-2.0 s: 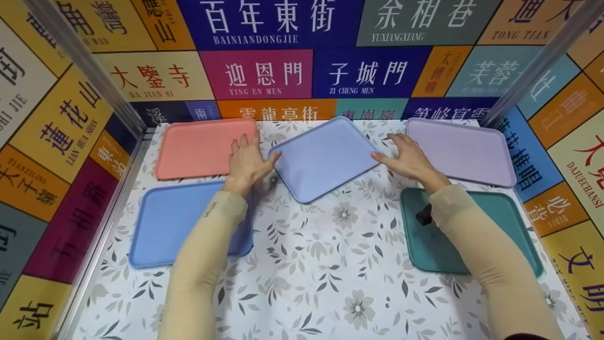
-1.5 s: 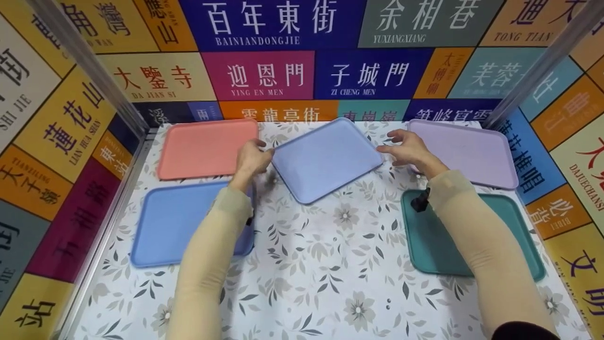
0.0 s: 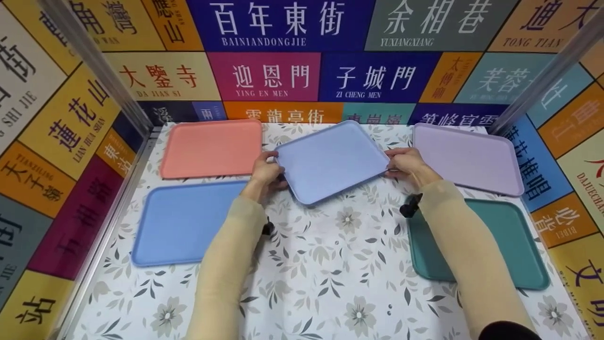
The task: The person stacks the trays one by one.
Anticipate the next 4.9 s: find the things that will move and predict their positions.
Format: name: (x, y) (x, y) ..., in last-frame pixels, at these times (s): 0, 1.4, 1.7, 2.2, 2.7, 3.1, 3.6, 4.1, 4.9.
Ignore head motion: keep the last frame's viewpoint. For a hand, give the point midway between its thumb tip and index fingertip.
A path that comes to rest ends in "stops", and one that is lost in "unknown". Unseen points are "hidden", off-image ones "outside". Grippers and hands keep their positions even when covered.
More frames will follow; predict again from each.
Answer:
pale periwinkle tray: (332, 161) (336, 150) (337, 150) (338, 149) (338, 155) (329, 159) (330, 157) (331, 159) (334, 162)
left hand: (288, 159) (290, 150) (290, 150) (293, 151) (289, 144) (297, 142) (300, 143) (302, 152) (305, 156)
right hand: (391, 156) (372, 157) (370, 160) (374, 158) (381, 157) (377, 155) (375, 148) (371, 149) (373, 156)

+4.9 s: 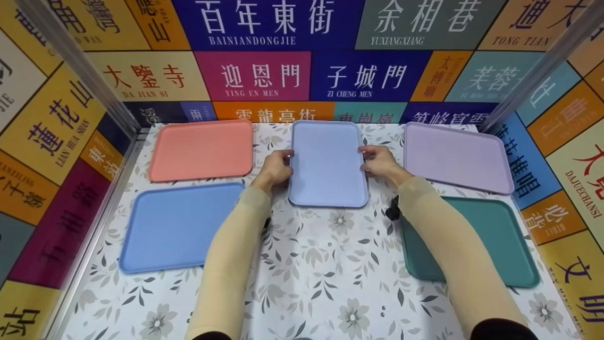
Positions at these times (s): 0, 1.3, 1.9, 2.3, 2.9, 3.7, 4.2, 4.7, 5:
blue tray: (184, 227) (184, 227) (184, 227) (184, 227) (184, 227) (186, 228) (189, 217) (193, 208) (196, 205)
left hand: (297, 156) (285, 153) (238, 163) (205, 179) (162, 207) (143, 216) (144, 208) (150, 196) (153, 193)
right hand: (365, 155) (361, 152) (324, 165) (291, 182) (262, 200) (248, 210) (255, 201) (261, 192) (264, 187)

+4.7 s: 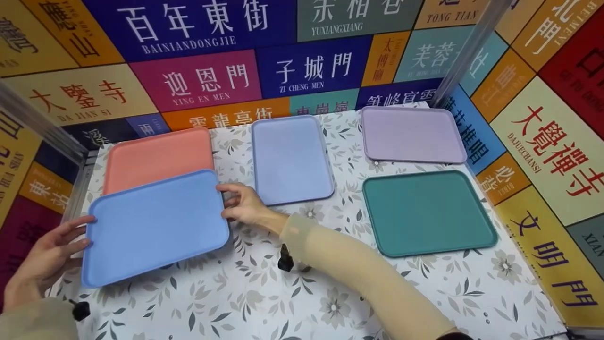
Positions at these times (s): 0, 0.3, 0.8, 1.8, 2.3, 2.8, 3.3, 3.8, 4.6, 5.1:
blue tray: (157, 227) (159, 223) (160, 209) (182, 170) (190, 167) (192, 168) (182, 180) (187, 184) (205, 172) (224, 163)
left hand: (106, 223) (108, 219) (102, 211) (134, 189) (143, 189) (144, 189) (136, 173) (148, 175) (169, 168) (189, 160)
right hand: (226, 199) (227, 194) (233, 185) (232, 171) (234, 169) (237, 166) (236, 169) (239, 167) (254, 151) (271, 142)

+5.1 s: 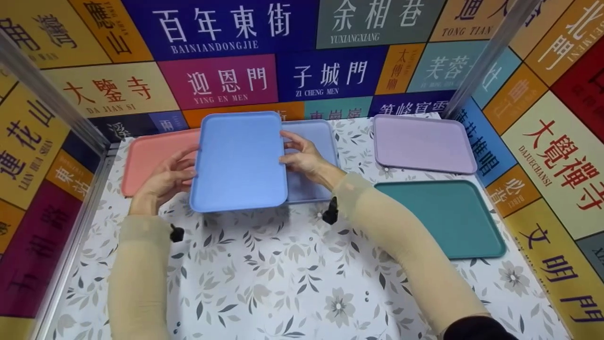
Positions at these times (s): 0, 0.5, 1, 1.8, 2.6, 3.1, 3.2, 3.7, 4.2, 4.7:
blue tray: (240, 160) (264, 156) (289, 153) (303, 157) stops
left hand: (207, 155) (232, 151) (257, 149) (274, 155) (273, 157) (273, 157) (274, 157) (282, 154) (299, 153) (321, 157)
right hand: (286, 143) (306, 140) (328, 140) (340, 145) (340, 148) (340, 150) (340, 150) (342, 154) (354, 156) (388, 162)

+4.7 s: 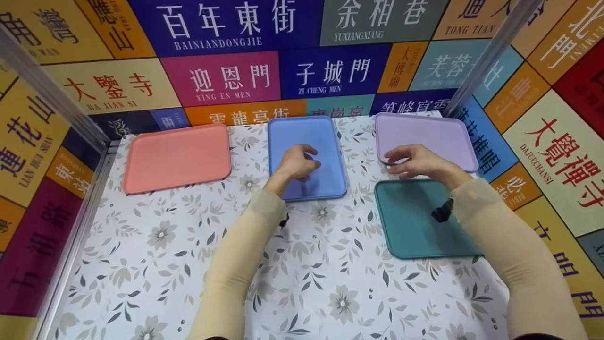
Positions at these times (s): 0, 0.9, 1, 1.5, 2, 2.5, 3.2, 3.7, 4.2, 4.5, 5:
dark green tray: (440, 217) (440, 217) (440, 217) (440, 217) (438, 218) (439, 216) (433, 203) (428, 192) (413, 162) (403, 156) (398, 153)
left hand: (324, 155) (367, 174) (371, 176) (385, 193) (390, 196) (392, 194) (384, 182) (375, 171) (362, 155) (357, 151) (353, 150)
right hand: (391, 160) (450, 172) (457, 173) (486, 187) (483, 192) (483, 196) (482, 191) (484, 175) (481, 159) (455, 166) (430, 170)

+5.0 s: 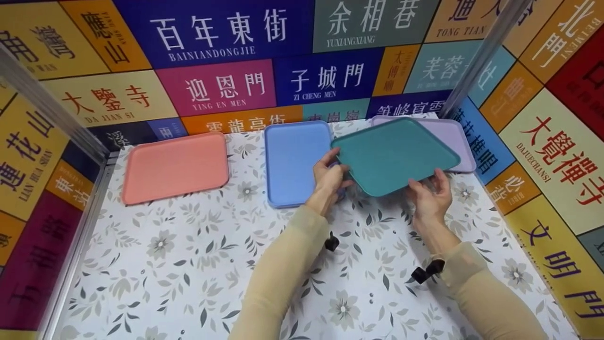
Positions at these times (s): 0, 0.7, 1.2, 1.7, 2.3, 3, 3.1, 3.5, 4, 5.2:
dark green tray: (394, 156) (393, 154) (381, 164) (373, 170) (369, 166) (349, 158) (344, 157) (327, 154) (312, 155) (302, 160)
left hand: (349, 154) (344, 147) (347, 138) (341, 144) (338, 144) (316, 144) (312, 144) (296, 144) (282, 152) (273, 159)
right hand: (427, 171) (433, 165) (428, 167) (421, 166) (415, 161) (392, 150) (388, 148) (369, 143) (351, 144) (341, 148)

